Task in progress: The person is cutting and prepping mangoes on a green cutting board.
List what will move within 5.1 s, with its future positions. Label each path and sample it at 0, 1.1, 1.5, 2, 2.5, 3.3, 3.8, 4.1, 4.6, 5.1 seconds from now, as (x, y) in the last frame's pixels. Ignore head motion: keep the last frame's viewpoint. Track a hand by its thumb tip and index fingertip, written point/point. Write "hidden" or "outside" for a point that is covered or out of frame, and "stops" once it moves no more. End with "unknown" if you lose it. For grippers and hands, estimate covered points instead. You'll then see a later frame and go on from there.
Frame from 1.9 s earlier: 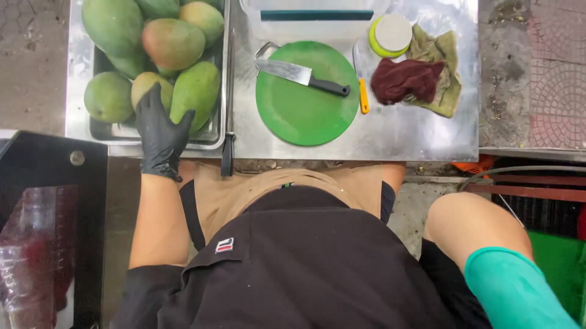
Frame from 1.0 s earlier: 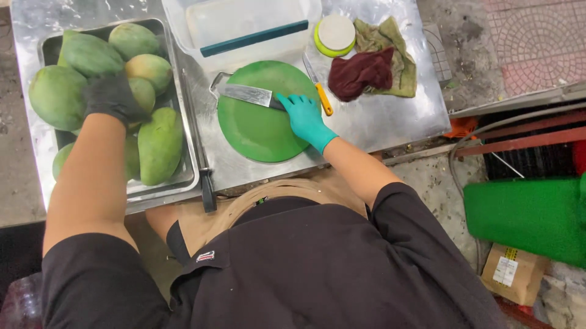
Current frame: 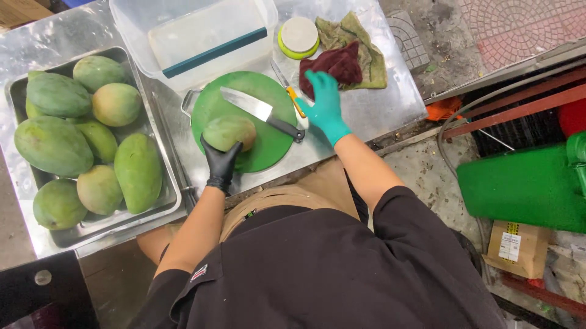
red-blushed green mango: (229, 133) (234, 140) (238, 141) (230, 130) (216, 121) (225, 120) (227, 125) (226, 124) (214, 124) (218, 127)
black-handled chef's knife: (263, 112) (263, 112) (263, 112) (263, 112) (250, 95) (230, 121) (234, 122) (240, 130) (245, 117) (219, 128)
maroon cloth: (333, 68) outside (293, 18) (259, 21) stops
olive green cloth: (359, 48) outside outside stops
lime green bowl with white base: (299, 37) (299, 37) (314, 53) (285, 60) stops
small round mango end cap: hidden hidden hidden hidden hidden hidden hidden (154, 118) (154, 118) (209, 96)
left hand: (240, 143)/(211, 126) (244, 152)/(217, 135) (247, 151)/(219, 132) (233, 141)/(202, 115) (232, 144)/(204, 107) (239, 142)/(210, 109) (239, 147)/(211, 116) (237, 144)/(208, 114) (226, 152)/(200, 107) (230, 152)/(204, 107)
right hand: (297, 105)/(304, 79) outside (292, 21)/(304, 6) (283, 91)/(281, 65) (269, 112)/(254, 90) (264, 131)/(265, 124) (258, 127)/(260, 121) (264, 132)/(265, 127) (272, 127)/(279, 124) (249, 95)/(236, 77)

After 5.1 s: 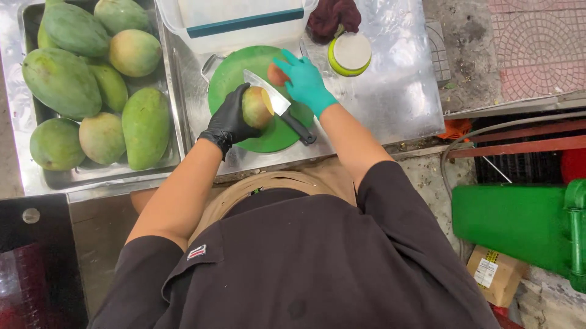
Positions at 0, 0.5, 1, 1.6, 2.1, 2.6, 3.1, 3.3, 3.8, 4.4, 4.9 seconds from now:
red-blushed green mango: (256, 107) (255, 110) (254, 114) (244, 123) (241, 113) (224, 110) (208, 100) (210, 99) (214, 106) (226, 109) (248, 107)
black-handled chef's knife: (280, 106) (280, 106) (280, 106) (280, 106) (281, 103) (237, 111) (183, 169) (187, 165) (204, 165) (220, 153) (251, 135)
yellow-handled paring knife: (305, 55) (305, 55) (311, 82) (303, 85) (300, 94) stops
small round mango end cap: (278, 74) (312, 58) (304, 72) stops
left hand: (262, 134)/(248, 84) (259, 139)/(248, 88) (257, 138)/(246, 90) (251, 151)/(236, 101) (254, 121)/(233, 95) (172, 98)/(204, 66) (159, 96)/(194, 70) (162, 96)/(197, 73) (176, 104)/(204, 85) (188, 103)/(212, 86) (248, 104)/(229, 91)
right hand: (290, 82)/(282, 61) (312, 77)/(315, 58) (306, 105)/(315, 82) (319, 103)/(315, 89) (299, 120)/(297, 102) (283, 126)/(278, 99) (282, 151)/(274, 152) (278, 152)/(272, 155) (270, 154)/(272, 155) (269, 155)/(267, 149) (281, 137)/(283, 148)

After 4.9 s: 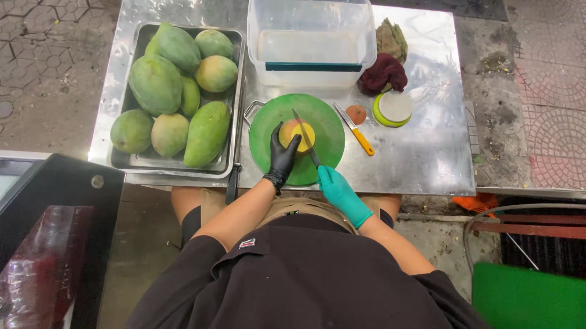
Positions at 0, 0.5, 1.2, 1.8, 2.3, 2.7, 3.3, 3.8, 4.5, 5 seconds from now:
red-blushed green mango: (296, 136) (298, 134) (305, 142) (308, 140) (310, 142) (310, 136) (290, 122) (285, 126) (331, 143) (332, 165)
black-handled chef's knife: (311, 151) (315, 143) (322, 145) (331, 146) (332, 137) (339, 147) (310, 133) (303, 132) (353, 153) (364, 184)
left hand: (297, 134)/(282, 120) (301, 133)/(288, 120) (306, 143)/(295, 129) (309, 139)/(298, 125) (313, 143)/(306, 128) (315, 136)/(309, 122) (290, 114)/(279, 109) (276, 118)/(272, 118) (244, 128)/(260, 126) (110, 138)/(121, 106)
right hand: (320, 167)/(319, 178) (327, 166)/(331, 155) (322, 162)/(329, 164) (327, 159)/(334, 162) (335, 147)/(345, 158) (344, 166)/(352, 174) (312, 155)/(317, 151) (307, 153)/(312, 150) (351, 176)/(353, 170) (390, 198)/(393, 182)

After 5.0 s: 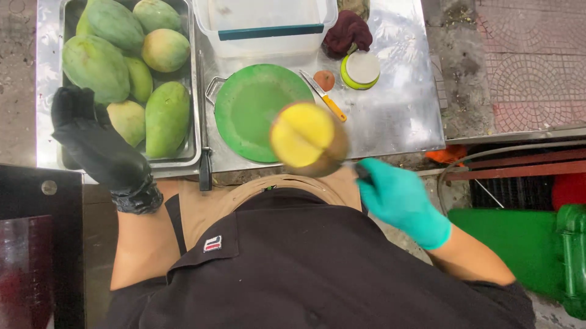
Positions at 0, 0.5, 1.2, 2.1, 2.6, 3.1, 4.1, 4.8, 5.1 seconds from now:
red-blushed green mango: (309, 140) (272, 89) (283, 107) (309, 130) (308, 128) (305, 118) (286, 104) (288, 110) (296, 112)
black-handled chef's knife: (337, 159) (291, 94) (294, 122) (333, 130) (333, 129) (316, 136) (296, 124) (296, 127) (299, 140)
left hand: (54, 132)/(62, 93) (214, 105)/(198, 86) (279, 104)/(264, 94) (312, 137)/(308, 114) (312, 135)/(309, 113) (309, 123)/(300, 103) (287, 105)/(273, 90) (284, 106)/(268, 93) (298, 112)/(283, 94)
right hand: (369, 169)/(371, 152) (292, 128)/(292, 121) (295, 145)/(300, 141) (342, 135)/(357, 150) (339, 140)/(351, 150) (316, 146)/(323, 152) (293, 138)/(299, 138) (295, 132)/(302, 139) (295, 140)/(296, 137)

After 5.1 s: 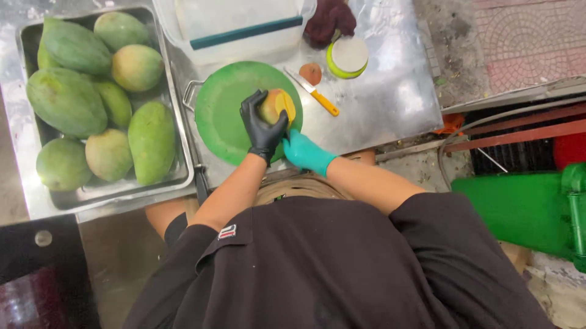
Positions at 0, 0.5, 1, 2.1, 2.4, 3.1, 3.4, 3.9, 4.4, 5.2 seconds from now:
red-blushed green mango: (277, 107) (266, 101) (218, 119) (230, 125) (214, 119) (222, 116) (222, 118) (230, 128) (226, 134) (244, 128)
black-handled chef's knife: (285, 133) (280, 130) (257, 117) (262, 118) (272, 115) (253, 149) (251, 147) (251, 152) (246, 154) (264, 142)
left hand: (278, 106)/(260, 90) (273, 103)/(254, 89) (194, 109)/(192, 98) (235, 147)/(237, 94) (231, 136)/(224, 102) (191, 103)/(215, 93) (192, 106)/(215, 97) (205, 111)/(228, 106) (193, 121)/(212, 108) (198, 99)/(199, 73)
right hand: (280, 134)/(281, 131) (277, 139)/(282, 135) (268, 137)/(274, 135) (279, 136)/(272, 143) (290, 131)/(278, 143) (281, 172)/(286, 173) (281, 170)/(284, 171) (277, 171)/(279, 172) (272, 170)/(275, 170) (287, 166)/(288, 176)

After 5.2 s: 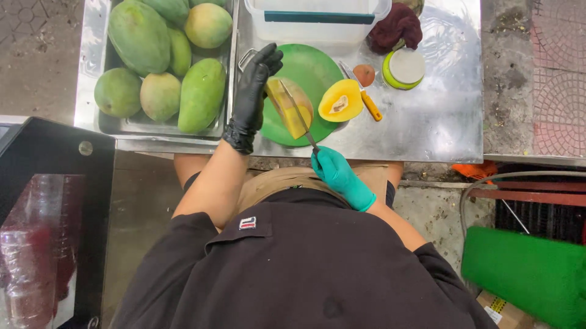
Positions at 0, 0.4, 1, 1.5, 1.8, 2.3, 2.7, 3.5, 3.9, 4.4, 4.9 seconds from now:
red-blushed green mango: (289, 107) (280, 112) (272, 111) (281, 117) (290, 102) (277, 99) (270, 101) (262, 89) (248, 102) (264, 85) (265, 55)
black-handled chef's knife: (304, 126) (295, 137) (289, 135) (287, 129) (298, 113) (285, 111) (280, 114) (274, 102) (286, 107) (295, 64) (291, 107)
left hand: (262, 64)/(268, 42) (257, 78)/(271, 80) (246, 87)/(257, 82) (258, 86)/(270, 86) (252, 81)/(274, 81) (206, 75)/(189, 61) (268, 100)/(263, 87) (264, 89)/(263, 87) (249, 98)/(245, 90) (262, 84)/(256, 64) (251, 48)/(266, 43)
right hand: (319, 154)/(317, 165) (311, 155)/(312, 164) (303, 151)/(302, 150) (301, 145)/(300, 147) (303, 133)/(301, 143) (295, 124)/(295, 143) (291, 125)/(292, 134) (280, 112)/(287, 129) (293, 112)/(293, 133) (282, 110)/(287, 98) (310, 132)/(314, 114)

